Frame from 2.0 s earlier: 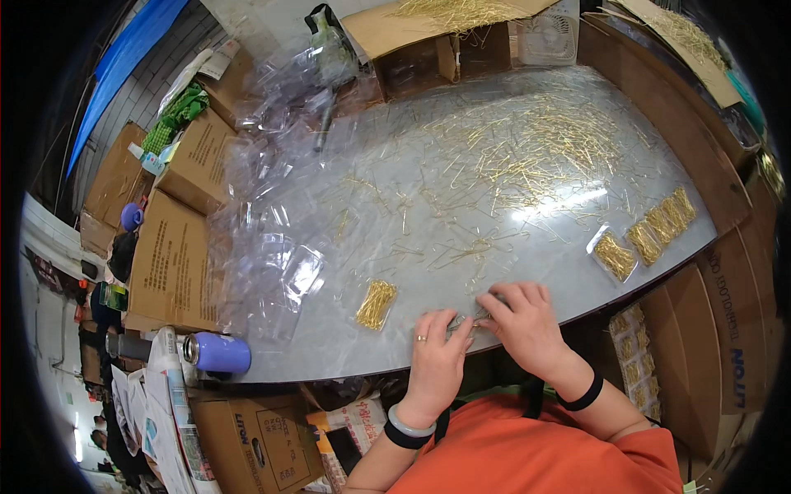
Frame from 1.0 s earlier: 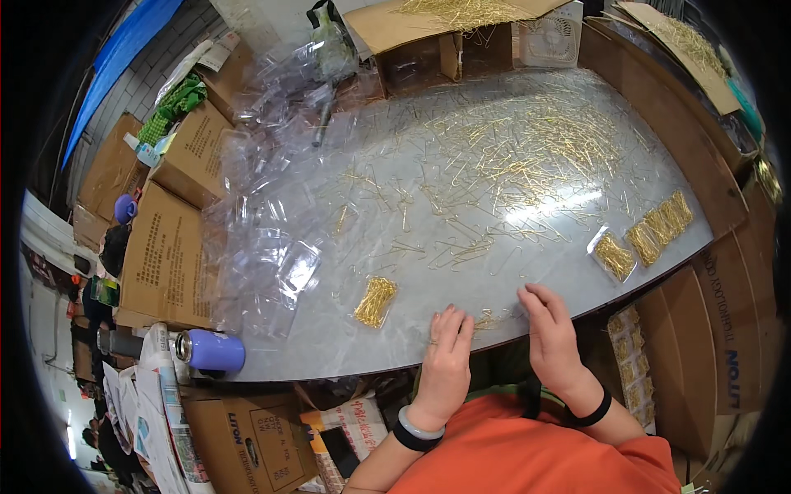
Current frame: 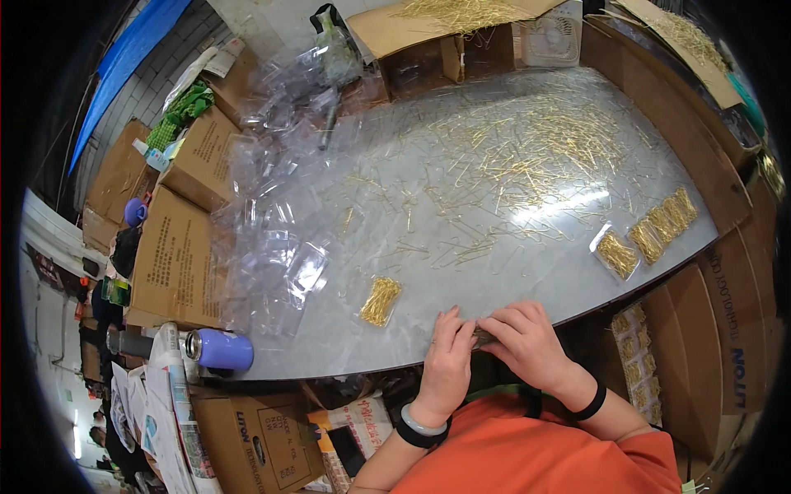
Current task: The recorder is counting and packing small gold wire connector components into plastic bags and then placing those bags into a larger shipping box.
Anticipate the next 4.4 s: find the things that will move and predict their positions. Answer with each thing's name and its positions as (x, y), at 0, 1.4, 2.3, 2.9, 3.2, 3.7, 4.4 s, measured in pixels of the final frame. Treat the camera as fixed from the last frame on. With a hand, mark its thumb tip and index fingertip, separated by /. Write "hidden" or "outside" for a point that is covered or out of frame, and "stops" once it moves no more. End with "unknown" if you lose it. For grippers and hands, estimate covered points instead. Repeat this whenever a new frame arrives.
clear plastic tray filled with gold pins: (381, 301) (381, 301) (451, 328) (446, 328) (452, 327) (453, 324) (459, 322)
small bunch of gold pins: (480, 335) (471, 330) (445, 307) hidden hidden hidden hidden
left hand: (469, 341)/(471, 322) (436, 332)/(432, 311) (447, 352)/(450, 323) (450, 353)/(450, 320) (458, 355)/(441, 312) (461, 349)/(448, 310) (453, 349)/(449, 311)
right hand: (487, 350)/(482, 320) (489, 330)/(495, 331) (459, 307)/(463, 302) (469, 327)/(466, 298) (466, 335)/(467, 298) (466, 321)/(466, 295) (571, 277)/(569, 261)

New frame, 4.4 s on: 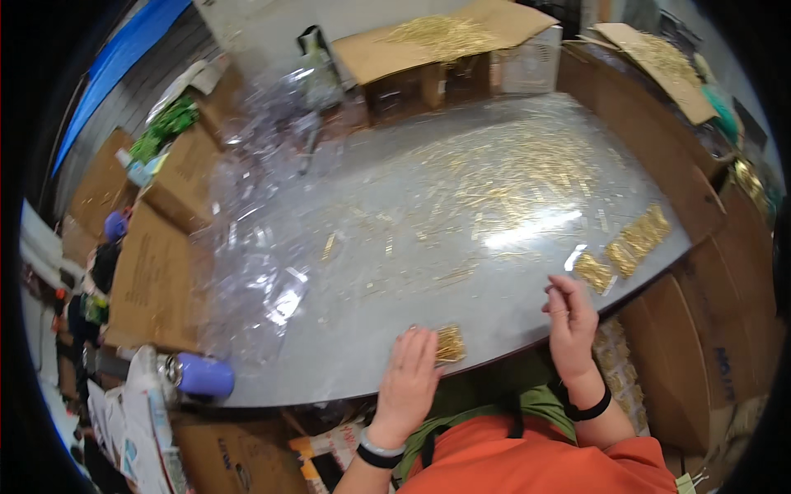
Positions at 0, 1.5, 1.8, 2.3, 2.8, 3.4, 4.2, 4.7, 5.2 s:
clear plastic tray filled with gold pins: (444, 345) (547, 323) (548, 321) (546, 318) (549, 318) (540, 313) (548, 317) (635, 391) (628, 443)
clear plastic tray filled with gold pins: (593, 272) (557, 277) (559, 276) (553, 271) (556, 269) (552, 272) (554, 270) (660, 353) (653, 429)
left hand: (437, 371)/(433, 334) (520, 338)/(540, 300) (524, 337)/(545, 303) (526, 333)/(539, 293) (529, 334)/(541, 294) (517, 326)/(534, 288) (532, 345)/(530, 278) (572, 392)/(580, 308) (547, 336)/(562, 285)
right hand: (552, 296)/(549, 281) (563, 300)/(561, 312) (564, 301)/(563, 311) (556, 298)/(556, 308) (563, 293)/(559, 303) (562, 288)/(559, 298) (559, 295)/(560, 313) (659, 381)/(656, 389) (645, 444)/(643, 448)

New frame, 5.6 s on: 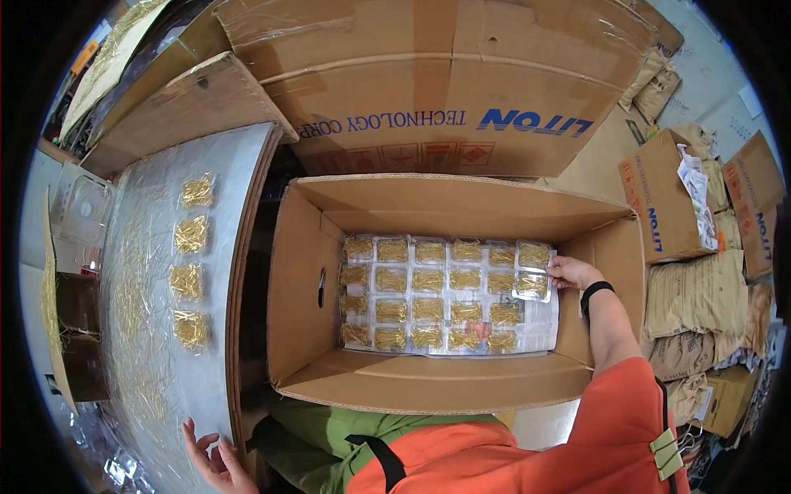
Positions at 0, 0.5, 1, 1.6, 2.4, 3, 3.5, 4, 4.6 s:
pair of clear trays filled with gold pins: (188, 305) (188, 305) (188, 305) (188, 305) (191, 300) (226, 329) (492, 288) (545, 320) (551, 330)
left hand: (220, 441)/(190, 421) (225, 439)/(190, 417) (210, 434)/(186, 416) (228, 422)/(207, 410) (240, 413)/(218, 400) (235, 414)/(215, 403) (226, 427)/(209, 413) (220, 438)/(206, 424) (230, 446)/(217, 439)
right hand: (545, 269)/(548, 272) (550, 272)/(551, 274) (542, 271)/(546, 275) (447, 246)/(447, 248) (222, 270)/(232, 283) (265, 288)/(272, 300) (506, 283)/(510, 289) (556, 316)/(558, 322) (560, 325)/(562, 330)

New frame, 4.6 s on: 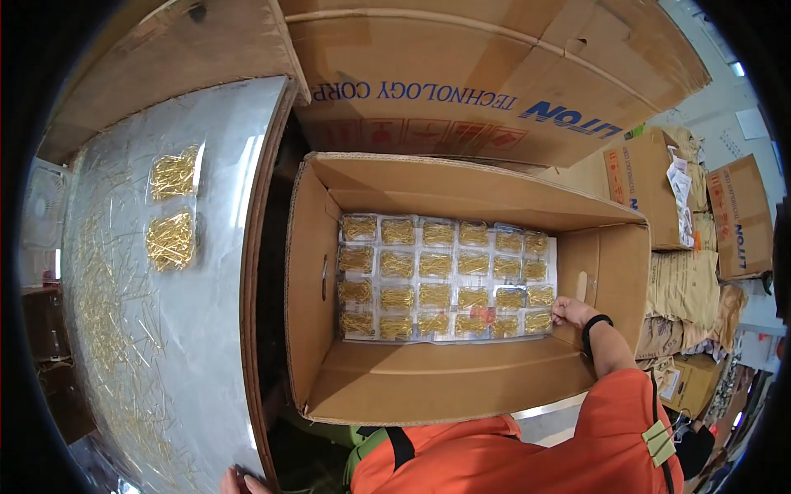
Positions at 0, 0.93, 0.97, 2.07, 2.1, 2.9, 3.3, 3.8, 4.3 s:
pair of clear trays filled with gold pins: (539, 310) (524, 311) (523, 310) (544, 367) (544, 367) hidden hidden hidden hidden
left hand: (250, 476)/(233, 471) (244, 474)/(227, 469) (244, 474)/(227, 469) (272, 478)/(261, 470) (294, 474)/(281, 467) (380, 468)/(355, 430) (342, 492)/(304, 479) outside outside
right hand: (550, 307)/(552, 312) (538, 304)/(540, 311) (540, 301)/(542, 309) (512, 213)/(489, 184) (515, 225)/(486, 191) (149, 417)/(150, 415) (220, 483)/(196, 464) (188, 478)/(159, 462) (178, 478)/(162, 470)

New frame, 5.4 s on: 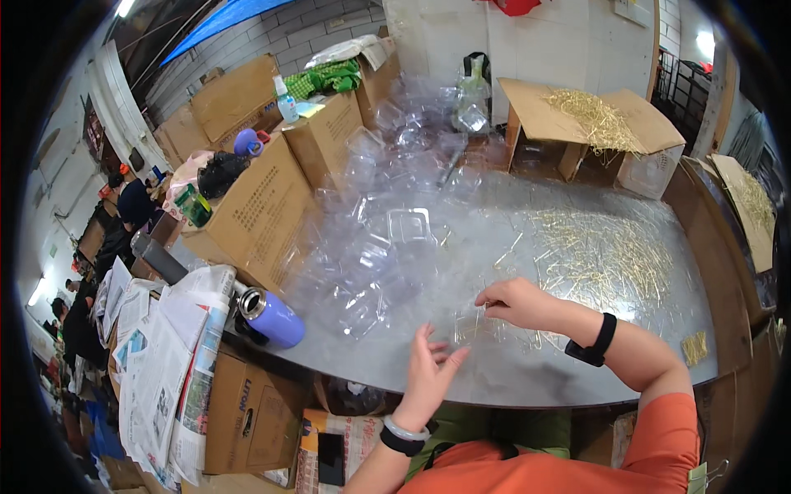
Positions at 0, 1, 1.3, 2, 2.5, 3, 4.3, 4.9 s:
nearly empty clear plastic tray: (471, 327) (410, 346) (433, 341) stops
handful of loose gold pins: hidden (494, 329) (532, 362) (526, 360) (526, 357) (528, 367) (536, 377) (510, 377)
left hand: (461, 348)/(435, 323) (416, 363)/(381, 331) (428, 358)/(399, 327) (513, 381)/(512, 351) (495, 392)/(507, 353) (513, 392)/(508, 335) (524, 391)/(535, 351) (497, 397)/(504, 343)
right hand: (489, 313)/(480, 303) (464, 341)/(453, 311) (514, 382)/(504, 350) (528, 382)/(538, 353) (520, 386)/(537, 353) (528, 404)/(552, 347) (546, 385)/(565, 344) (521, 397)/(521, 365)

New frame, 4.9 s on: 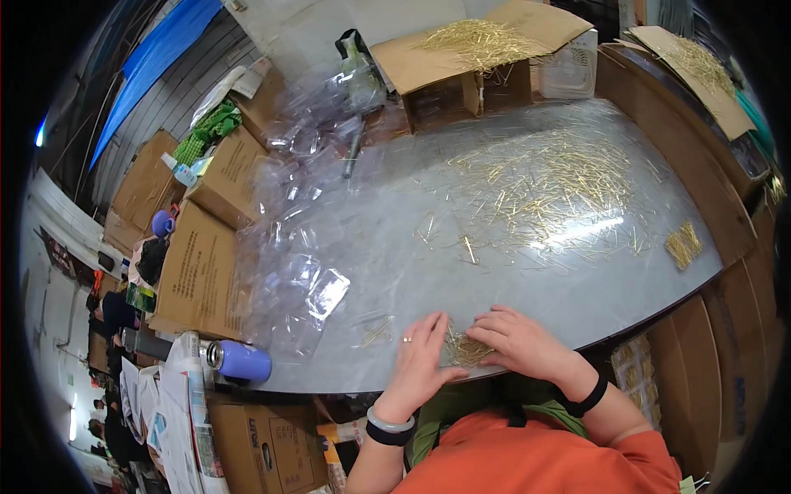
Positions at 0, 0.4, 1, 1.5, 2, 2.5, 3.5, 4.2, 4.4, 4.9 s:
handful of loose gold pins: (466, 346) (469, 343) (473, 344) (477, 345) (486, 339) (484, 338) (484, 332) (500, 328) (502, 330) (498, 340)
left hand: (463, 368)/(446, 313) (466, 357)/(449, 331) (461, 359)/(455, 333) (461, 354)/(456, 331) (467, 360)/(462, 335) (465, 354)/(459, 332) (475, 359)/(460, 318) (489, 359)/(478, 307) (492, 355)/(486, 306) (494, 354)/(484, 298)
right hand: (486, 363)/(471, 331) (489, 360)/(478, 330) (485, 361)/(477, 321) (484, 362)/(477, 322) (495, 357)/(486, 316) (497, 355)/(491, 318) (497, 351)/(491, 315) (514, 354)/(503, 304) (507, 349)/(501, 309) (499, 354)/(492, 311)

